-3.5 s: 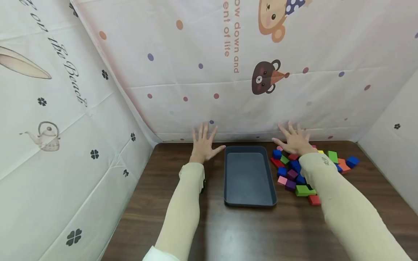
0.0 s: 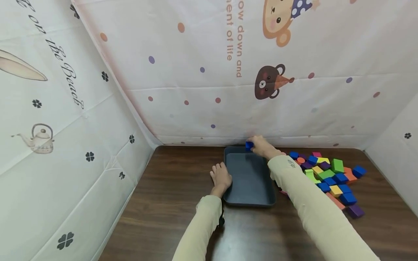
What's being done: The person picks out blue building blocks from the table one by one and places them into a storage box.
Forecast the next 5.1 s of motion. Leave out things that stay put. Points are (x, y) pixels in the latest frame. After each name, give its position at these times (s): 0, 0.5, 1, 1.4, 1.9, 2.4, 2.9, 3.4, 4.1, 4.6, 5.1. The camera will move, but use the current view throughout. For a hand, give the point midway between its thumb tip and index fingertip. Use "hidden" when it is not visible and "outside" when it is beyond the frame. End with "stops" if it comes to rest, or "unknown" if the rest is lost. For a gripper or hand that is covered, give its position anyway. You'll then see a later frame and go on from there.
blue cube block: (249, 146) (242, 156) (230, 161) stops
blue cube block: (294, 155) (294, 155) (294, 155) (294, 155) (294, 155) hidden hidden hidden (294, 142) (278, 134) (263, 137)
right hand: (250, 145) (243, 156) (233, 160) (231, 161) (260, 150) (294, 158) (293, 160) (291, 158) (297, 142) (281, 135) (265, 138)

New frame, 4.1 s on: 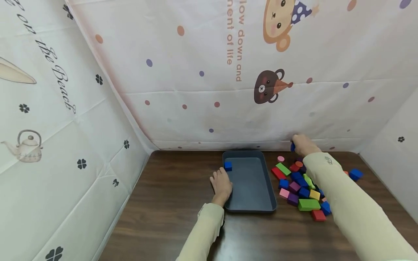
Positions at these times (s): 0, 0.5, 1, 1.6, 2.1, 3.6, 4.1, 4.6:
blue cube block: (293, 146) (277, 139) (262, 142) (243, 152) (234, 164) stops
blue cube block: (312, 164) (312, 164) (312, 164) (312, 164) (312, 164) (311, 163) (312, 163) (310, 153)
right hand: (297, 146) (280, 139) (265, 142) (245, 153) (238, 162) (312, 165) (316, 165) (312, 154)

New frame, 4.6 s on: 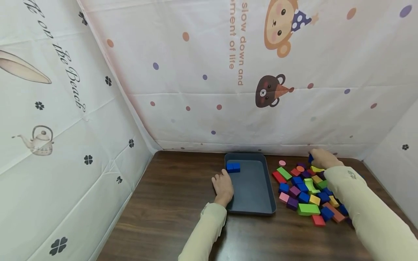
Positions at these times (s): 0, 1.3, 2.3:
blue cube block: (311, 157) (249, 155) (243, 167)
right hand: (313, 159) (251, 155) (246, 167)

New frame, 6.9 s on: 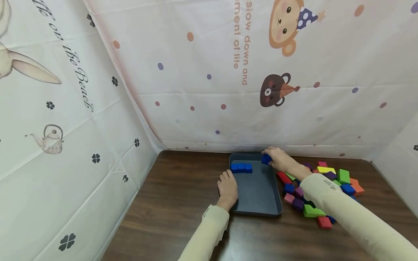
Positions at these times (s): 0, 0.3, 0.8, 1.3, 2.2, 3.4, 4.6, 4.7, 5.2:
blue cube block: (266, 159) (261, 166) (257, 168) stops
blue cube block: hidden hidden hidden hidden (302, 182) (298, 162) (265, 162) (263, 163) (261, 169)
right hand: (269, 159) (264, 165) (261, 168) (268, 162) (303, 182) (301, 163) (268, 162) (265, 164) (264, 168)

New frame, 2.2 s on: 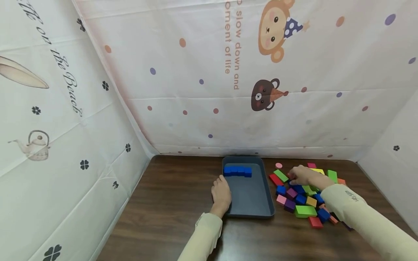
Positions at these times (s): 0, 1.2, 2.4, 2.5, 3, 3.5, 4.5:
blue cube block: (293, 183) (288, 164) (257, 164) (255, 166) (253, 171) stops
right hand: (293, 183) (291, 165) (259, 164) (257, 166) (256, 171) (256, 171) (279, 194)

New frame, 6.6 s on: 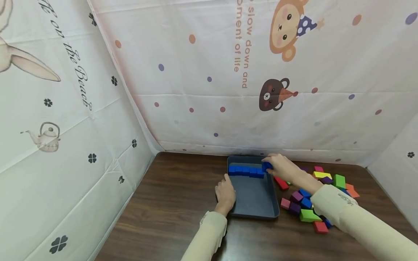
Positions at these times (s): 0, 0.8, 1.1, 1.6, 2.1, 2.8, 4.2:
blue cube block: (266, 167) (240, 171) (240, 179) stops
blue cube block: (305, 193) (305, 193) (305, 193) (305, 193) (305, 193) (305, 194) (277, 179)
right hand: (267, 168) (241, 172) (241, 179) (256, 172) unknown

